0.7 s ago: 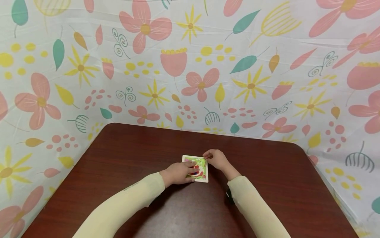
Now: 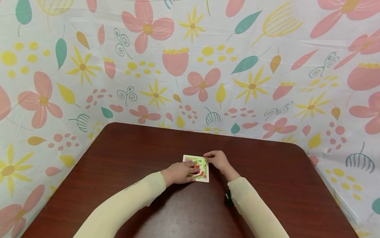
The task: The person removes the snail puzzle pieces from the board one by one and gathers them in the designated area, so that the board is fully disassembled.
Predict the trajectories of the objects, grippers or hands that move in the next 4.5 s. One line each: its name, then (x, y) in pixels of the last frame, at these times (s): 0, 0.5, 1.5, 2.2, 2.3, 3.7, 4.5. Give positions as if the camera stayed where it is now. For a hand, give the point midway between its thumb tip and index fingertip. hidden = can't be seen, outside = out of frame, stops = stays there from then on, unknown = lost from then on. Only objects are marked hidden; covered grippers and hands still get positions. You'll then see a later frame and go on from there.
green corner puzzle piece: (203, 161) (203, 161) (204, 161) (207, 158) (210, 158) (236, 163) (250, 167)
right hand: (211, 158) (211, 158) (211, 158) (215, 155) (218, 154) (244, 159) (258, 163)

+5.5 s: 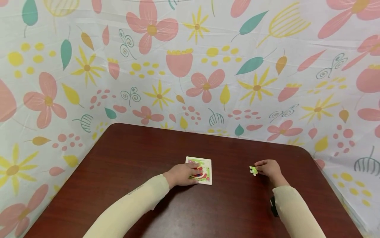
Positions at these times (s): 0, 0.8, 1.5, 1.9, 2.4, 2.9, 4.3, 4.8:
right hand: (262, 167) (262, 163) (237, 157) (220, 157) (214, 157) (210, 159) stops

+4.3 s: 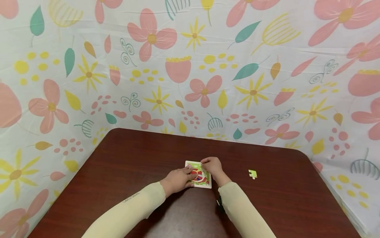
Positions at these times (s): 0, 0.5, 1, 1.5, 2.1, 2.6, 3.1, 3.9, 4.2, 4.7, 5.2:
green and red edge puzzle piece: (198, 166) (197, 165) (198, 165) (197, 165) (197, 165) (198, 163) (202, 161) (213, 160) (217, 159) (224, 162) (229, 166)
right hand: (208, 164) (207, 163) (207, 163) (207, 163) (207, 164) (208, 161) (212, 158) (223, 158) (226, 158) (233, 161) (239, 164)

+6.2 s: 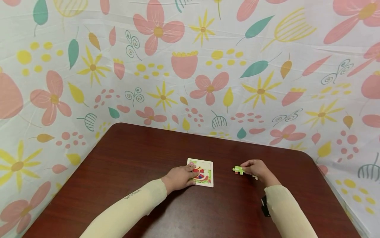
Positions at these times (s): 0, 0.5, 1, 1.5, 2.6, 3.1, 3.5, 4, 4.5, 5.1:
right hand: (248, 168) (249, 168) (249, 169) (249, 169) (250, 168) (241, 161) (232, 159) (218, 158) (206, 159) (204, 160)

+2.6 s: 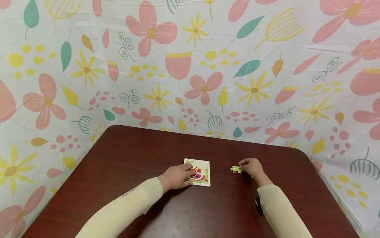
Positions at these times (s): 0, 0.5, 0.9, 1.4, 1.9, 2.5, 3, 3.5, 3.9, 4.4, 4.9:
right hand: (246, 166) (237, 159) (228, 157) (215, 158) (202, 159) (200, 159) (200, 160) (199, 161) (200, 160) (200, 160) (204, 158)

